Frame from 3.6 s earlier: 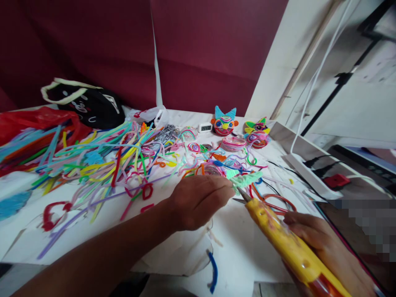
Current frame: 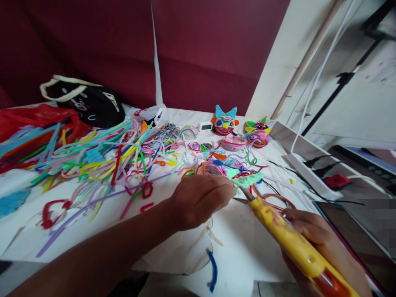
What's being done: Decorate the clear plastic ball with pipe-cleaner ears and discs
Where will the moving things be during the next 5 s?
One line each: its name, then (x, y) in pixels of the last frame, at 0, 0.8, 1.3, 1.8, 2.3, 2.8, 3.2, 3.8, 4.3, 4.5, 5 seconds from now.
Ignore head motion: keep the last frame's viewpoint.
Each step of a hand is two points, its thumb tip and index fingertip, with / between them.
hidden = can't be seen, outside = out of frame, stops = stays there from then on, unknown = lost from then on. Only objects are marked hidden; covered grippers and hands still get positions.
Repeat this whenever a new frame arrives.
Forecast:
yellow hot glue gun: (296, 246) hidden hidden (277, 244) (246, 242) (249, 246) stops
mint green pipe-cleaner ear: (247, 180) (246, 181) (246, 180) (237, 170) (237, 169) (242, 178) (240, 179) stops
left hand: (228, 198)/(235, 196) (228, 198)/(234, 195) (228, 197)/(234, 194) (224, 178)/(227, 179) (224, 172)/(220, 171) (230, 179)/(224, 176) (230, 178)/(225, 177) (231, 176)/(224, 171) (228, 178)/(228, 173) (226, 177)/(227, 174) (227, 174)/(225, 172)

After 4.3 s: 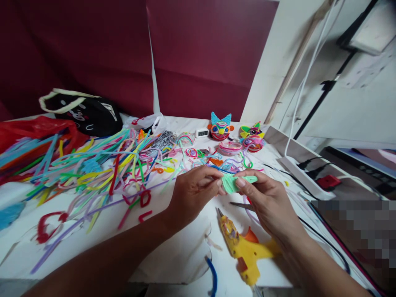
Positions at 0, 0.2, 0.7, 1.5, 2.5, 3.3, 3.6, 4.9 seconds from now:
mint green pipe-cleaner ear: (234, 183) (233, 183) (232, 182) (225, 173) (222, 167) (227, 171) (227, 172) (230, 173)
left hand: (223, 184)/(223, 179) (222, 182)/(223, 179) (222, 180)/(220, 178) (215, 172)/(214, 173) (212, 170)/(209, 173) (217, 175)/(213, 179) (218, 176)/(214, 179) (216, 176)/(217, 181)
right hand: (235, 184)/(235, 181) (235, 180)/(234, 180) (233, 178)/(232, 179) (223, 170)/(224, 172) (220, 173)/(230, 185) (220, 178)/(227, 190) (222, 179)/(230, 191) (223, 180)/(233, 190)

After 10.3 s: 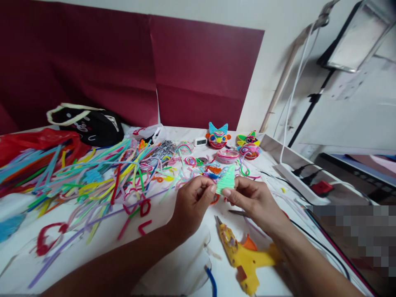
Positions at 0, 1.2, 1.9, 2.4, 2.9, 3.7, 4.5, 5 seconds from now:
right hand: (222, 192)/(232, 200) (221, 191)/(225, 198) (221, 192)/(226, 197) (222, 188)/(232, 200) (222, 191)/(231, 199) (224, 187)/(225, 194) (225, 184)/(228, 194) (225, 184)/(229, 194)

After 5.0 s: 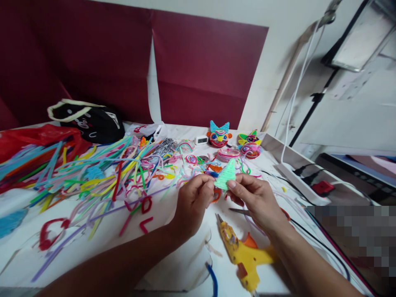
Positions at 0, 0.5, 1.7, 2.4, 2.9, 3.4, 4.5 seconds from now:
mint green pipe-cleaner ear: (226, 175) (229, 172) (251, 157) (245, 162) (232, 171) (217, 167) (206, 172)
clear plastic ball decorated with pipe cleaners: (217, 194) (217, 194) (209, 190) (207, 196) (210, 196) stops
left hand: (212, 182)/(215, 186) (207, 175)/(210, 180) (216, 189)/(207, 179) (214, 211)/(206, 179) (215, 211)/(206, 172) (217, 208)/(204, 172) (218, 210)/(201, 172)
right hand: (227, 182)/(230, 192) (231, 179)/(233, 190) (252, 163)/(252, 174) (241, 173)/(246, 176) (232, 180)/(237, 184) (221, 173)/(224, 177) (212, 175)/(214, 180)

